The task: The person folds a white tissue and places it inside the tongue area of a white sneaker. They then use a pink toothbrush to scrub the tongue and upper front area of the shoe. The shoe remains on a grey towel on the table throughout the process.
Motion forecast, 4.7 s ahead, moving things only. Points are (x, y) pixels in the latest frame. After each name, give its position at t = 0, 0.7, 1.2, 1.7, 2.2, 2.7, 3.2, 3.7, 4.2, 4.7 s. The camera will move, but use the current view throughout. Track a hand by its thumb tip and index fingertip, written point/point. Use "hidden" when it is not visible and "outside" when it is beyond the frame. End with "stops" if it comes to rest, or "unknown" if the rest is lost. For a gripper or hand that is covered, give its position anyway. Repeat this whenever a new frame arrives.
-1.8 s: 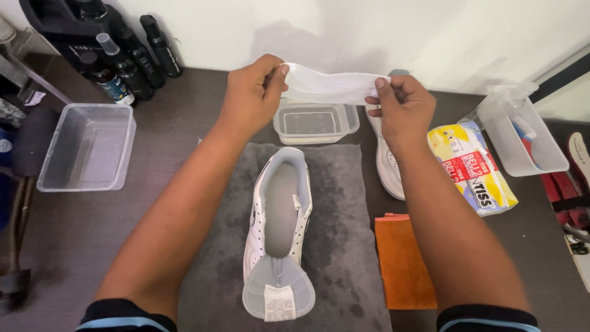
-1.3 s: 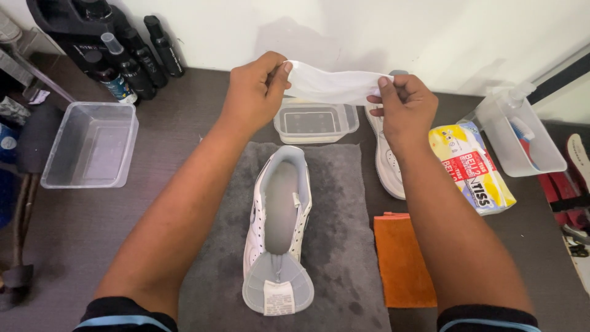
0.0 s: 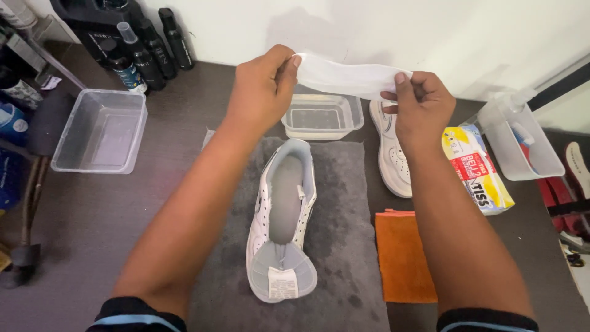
white tissue: (349, 78) (357, 216) outside (288, 310) (297, 277) (296, 254) (297, 244) (300, 232) (309, 263) (298, 289)
left hand: (293, 62)/(293, 74) (225, 199)/(250, 194) outside outside/(214, 317) (219, 280)/(224, 266) (225, 235)/(237, 234) (237, 218)/(247, 220) (242, 205)/(250, 203) (229, 277)/(236, 266) (230, 307)/(229, 290)
right hand: (401, 75)/(404, 83) (458, 227)/(446, 216) outside (366, 313)/(365, 304) (365, 272)/(364, 264) (362, 242)/(360, 236) (364, 221)/(365, 221) (364, 211)/(367, 213) (375, 261)/(375, 255) (364, 279)/(359, 270)

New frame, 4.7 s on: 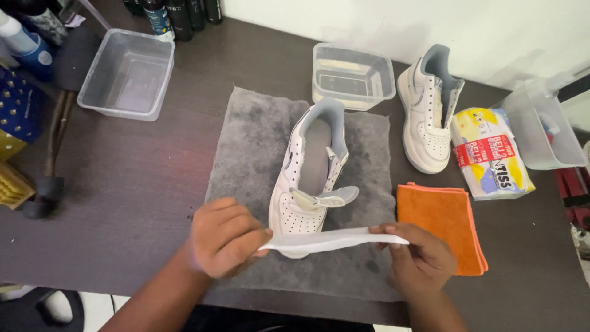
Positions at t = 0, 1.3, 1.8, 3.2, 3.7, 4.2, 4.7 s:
white tissue: (332, 241) (338, 207) (330, 201) (330, 195) (330, 189) (326, 200) (321, 207)
left hand: (270, 247)/(267, 232) (272, 216)/(269, 204) (273, 195)/(267, 184) (290, 159)/(303, 156) (287, 158)/(299, 151) (285, 160)/(297, 154) (287, 165)/(296, 157)
right hand: (395, 240)/(388, 232) (405, 210)/(395, 203) (398, 198)/(389, 192) (365, 169)/(360, 154) (371, 172)/(343, 171) (330, 232)/(327, 195) (322, 227)/(324, 204)

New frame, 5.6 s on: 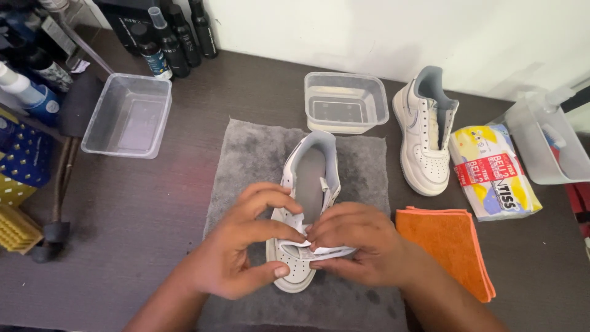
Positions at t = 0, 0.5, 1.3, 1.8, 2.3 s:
left hand: (287, 268)/(302, 243) (297, 262)/(301, 249) (297, 264)/(304, 244) (297, 265)/(308, 228) (297, 272)/(305, 224)
right hand: (311, 267)/(315, 248) (316, 273)/(313, 256) (324, 264)/(319, 246) (318, 266)/(318, 238) (346, 282)/(352, 222)

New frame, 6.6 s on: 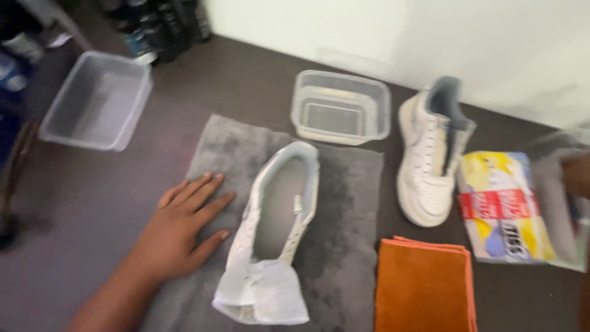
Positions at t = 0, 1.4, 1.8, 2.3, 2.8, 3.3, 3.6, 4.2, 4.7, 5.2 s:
pink toothbrush: hidden (586, 195) outside outside outside (375, 286) (349, 296) (414, 153) (386, 130) (389, 125)
left hand: (226, 234)/(233, 197) (222, 234)/(229, 194) (224, 234)/(231, 195) (186, 241)/(206, 215) (226, 297)/(237, 243) (232, 313)/(250, 260) (254, 305)/(253, 270) (232, 306)/(248, 262) (226, 278)/(242, 205) (238, 290)/(251, 194)

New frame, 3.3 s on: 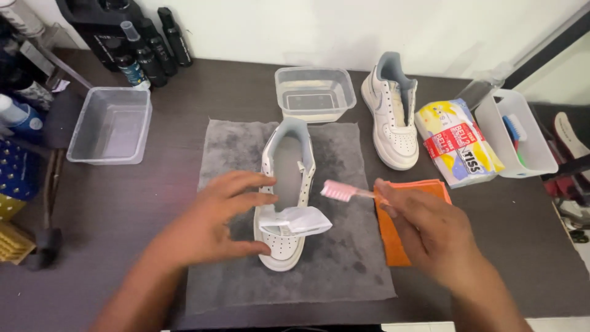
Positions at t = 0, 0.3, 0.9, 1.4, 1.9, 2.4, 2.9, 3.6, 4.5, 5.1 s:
pink toothbrush: (373, 196) (356, 203) (377, 103) (354, 102) (355, 95) (363, 95) (364, 96) (385, 258) (407, 231) (373, 245)
left hand: (271, 251)/(276, 202) (286, 242)/(279, 214) (270, 241)/(275, 201) (258, 228)/(259, 168) (268, 246)/(261, 166) (268, 246)/(263, 168) (267, 245)/(263, 168) (276, 247)/(275, 200) (261, 274)/(267, 227) (291, 253)/(271, 236)
right hand: (395, 210)/(381, 185) (376, 208)/(358, 187) (401, 128)/(386, 101) (365, 111)/(352, 100) (378, 106)/(366, 92) (376, 102)/(377, 96) (381, 103)/(383, 98) (427, 281)/(424, 276) (448, 257)/(413, 263) (414, 272)/(425, 281)

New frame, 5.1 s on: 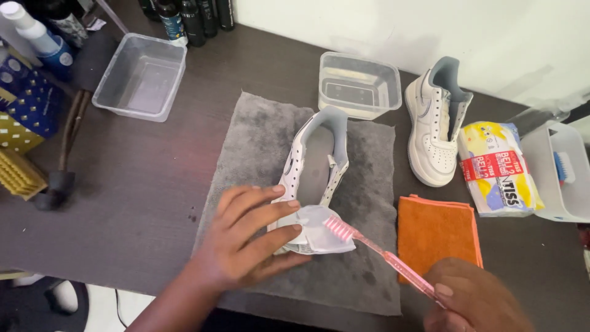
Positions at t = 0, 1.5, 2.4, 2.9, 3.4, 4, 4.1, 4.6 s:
white tissue: (320, 231) (318, 217) (317, 185) stops
pink toothbrush: (393, 260) (366, 287) (369, 229) (362, 226) (357, 226) (349, 231) (346, 237) (330, 244)
left hand: (312, 253)/(296, 231) (308, 236)/(290, 228) (314, 192)/(300, 187) (314, 189)/(305, 179) (314, 191)/(307, 179) stops
right hand: (435, 299)/(442, 310) (392, 307)/(386, 301) (395, 263)/(397, 251) (394, 243)/(393, 233) (384, 241)/(387, 232) (375, 247)/(377, 240) (374, 253)/(374, 244) (354, 263)/(351, 252)

